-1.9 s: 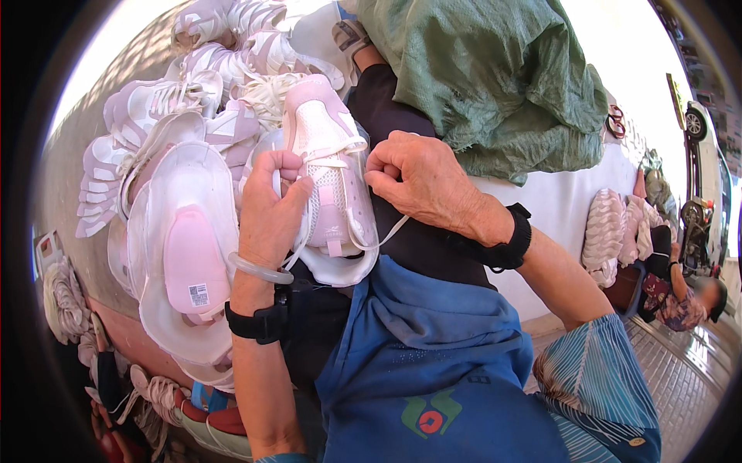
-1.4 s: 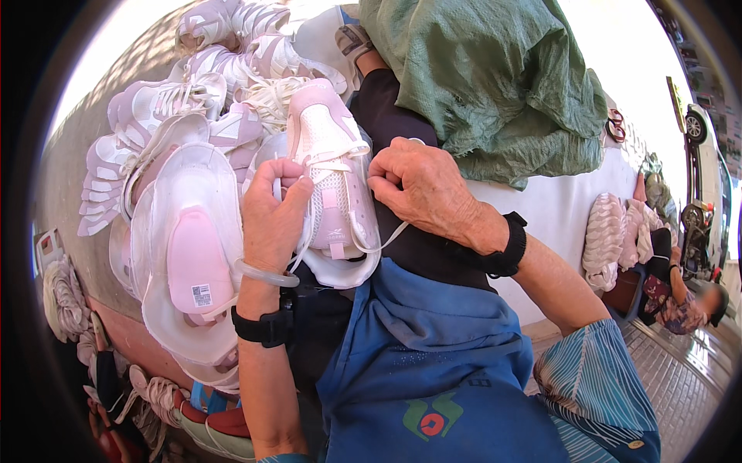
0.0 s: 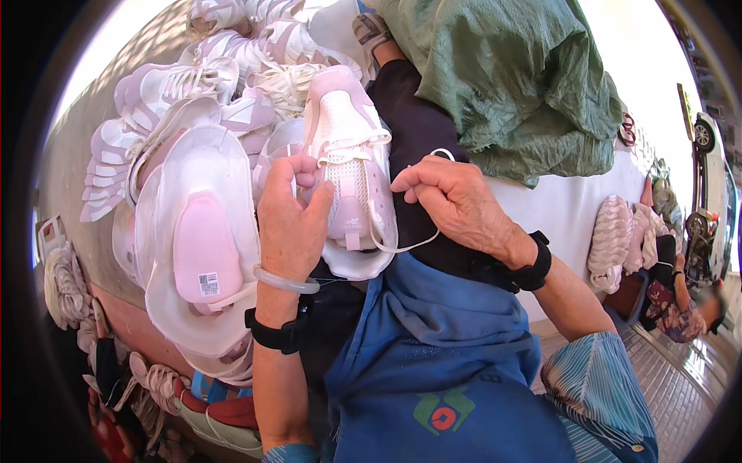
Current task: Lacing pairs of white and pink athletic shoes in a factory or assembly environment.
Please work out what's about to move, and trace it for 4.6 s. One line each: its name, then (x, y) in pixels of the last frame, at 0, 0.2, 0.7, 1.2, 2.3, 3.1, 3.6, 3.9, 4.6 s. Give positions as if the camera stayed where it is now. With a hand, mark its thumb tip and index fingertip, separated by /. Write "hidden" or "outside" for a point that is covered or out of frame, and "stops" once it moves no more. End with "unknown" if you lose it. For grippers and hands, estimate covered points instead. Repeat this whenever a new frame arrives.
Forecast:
left hand: (324, 186)/(311, 170) (323, 189)/(310, 172) (326, 188)/(320, 161) (328, 174)/(321, 170) (325, 169)/(318, 170) (324, 175)/(311, 162) (330, 171)/(321, 165) (329, 169)/(321, 165) (329, 154)/(323, 145)

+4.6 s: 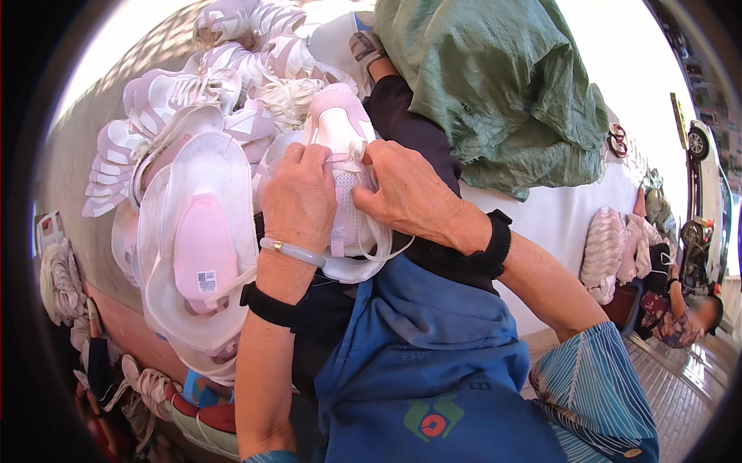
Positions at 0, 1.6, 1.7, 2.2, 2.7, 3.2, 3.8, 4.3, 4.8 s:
white flat shoelace: (349, 163) (329, 169) (329, 170) (324, 172) (329, 166) (329, 171) (331, 174) (345, 172) (355, 172)
left hand: (325, 163)/(319, 154) (308, 139)/(295, 146) (301, 139)/(290, 145) (313, 130)/(307, 129) (327, 155)/(313, 140) (320, 169)/(305, 149) (320, 183)/(308, 170) (316, 182)/(306, 174) (319, 173)/(303, 183)
right hand: (359, 184)/(373, 162) (353, 187)/(369, 173) (353, 188)/(368, 172) (349, 188)/(361, 169) (354, 172)/(360, 160) (353, 178)/(351, 163) (334, 186)/(365, 190) (368, 179)/(374, 180) (366, 263)/(368, 253)

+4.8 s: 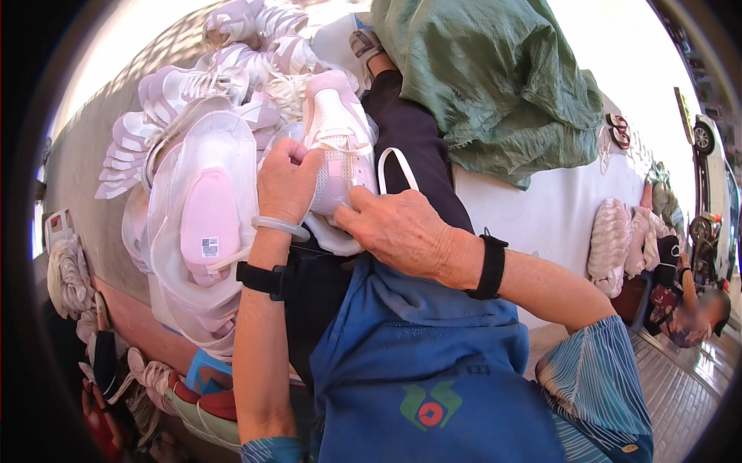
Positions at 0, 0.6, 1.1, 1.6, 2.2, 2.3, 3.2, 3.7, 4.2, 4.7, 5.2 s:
white flat shoelace: (349, 149) (351, 144) (350, 161) (343, 150) (338, 142) stops
right hand: (359, 233)/(361, 222) (351, 220)/(355, 215) (356, 284)/(353, 275) (350, 166)/(360, 157) (343, 145)/(352, 139) (343, 144)/(352, 140) (359, 145)/(362, 137) (354, 137)/(359, 133) (351, 132)/(354, 123) (356, 142)/(357, 136) (354, 141)/(358, 133)

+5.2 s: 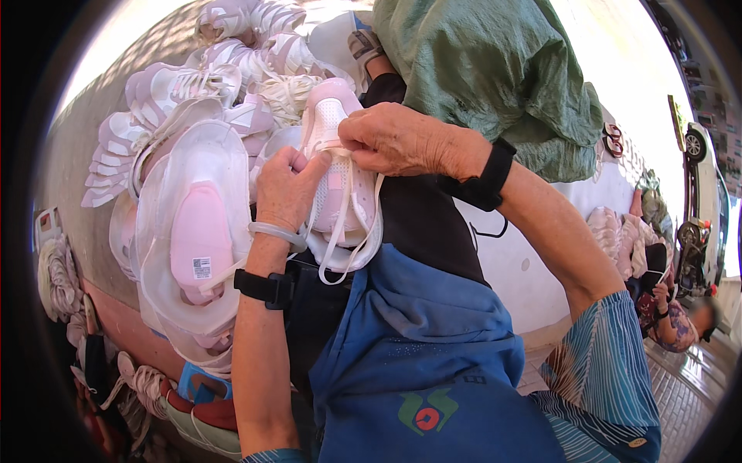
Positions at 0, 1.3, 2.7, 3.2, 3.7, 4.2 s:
white flat shoelace: (339, 150) (335, 162) (328, 153) (316, 156) (328, 150) (318, 160)
left hand: (327, 155)/(304, 177) (315, 222)/(309, 222) (299, 195)/(292, 178) (298, 213)/(286, 211) (322, 153)/(305, 162) (307, 176)/(296, 175)
right hand: (357, 155)/(361, 146) (357, 169)/(361, 161) (364, 184)/(363, 155) (355, 185)/(354, 166) (348, 160)/(346, 149) (350, 196)/(351, 175)

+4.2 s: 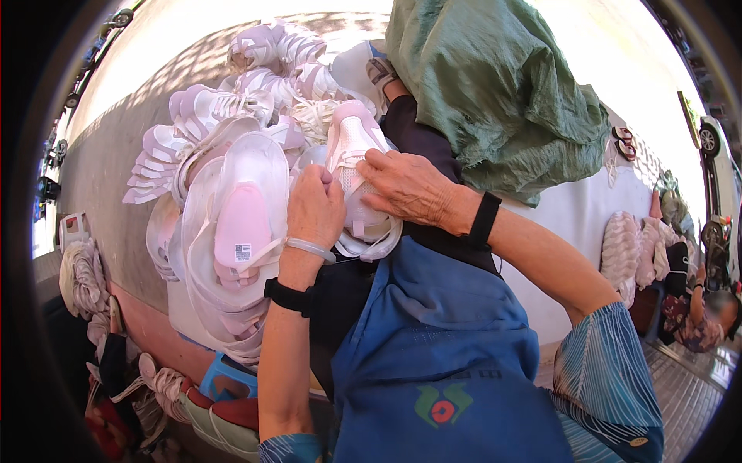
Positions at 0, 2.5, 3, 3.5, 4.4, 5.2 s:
white flat shoelace: (344, 166) (581, 221) (551, 295) (507, 225) (694, 321) (281, 169)
left hand: (335, 179)/(326, 179) (377, 154)/(407, 157) (347, 195)/(363, 200) (275, 177)/(289, 181) (271, 107)/(357, 125) unknown

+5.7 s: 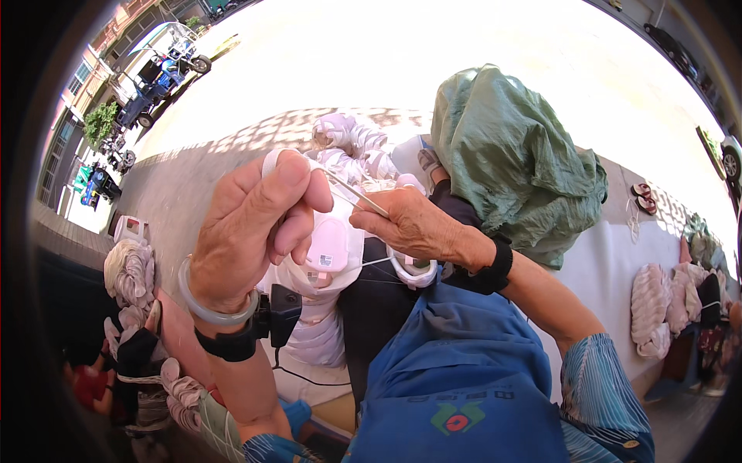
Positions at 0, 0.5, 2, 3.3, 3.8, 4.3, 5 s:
white and pink shoe upper: (412, 245) (412, 245) (412, 245) (404, 221) (402, 222) (406, 219) (409, 220)
white flat shoelace: (354, 192) (348, 25) (398, 224) (402, 218) (402, 224) (409, 213) (410, 215)
left hand: (282, 148)/(321, 202) (280, 137)/(318, 158) (326, 231)/(320, 210) (395, 242)/(387, 237) (396, 246)/(388, 239) (395, 228)/(388, 218) (398, 221)/(396, 211)
right hand: (355, 221)/(362, 219) (377, 35)/(360, 95) (426, 226)/(437, 221) (414, 223)/(412, 215) (412, 226)/(412, 219) (423, 213)/(422, 206) (422, 221)/(422, 215)

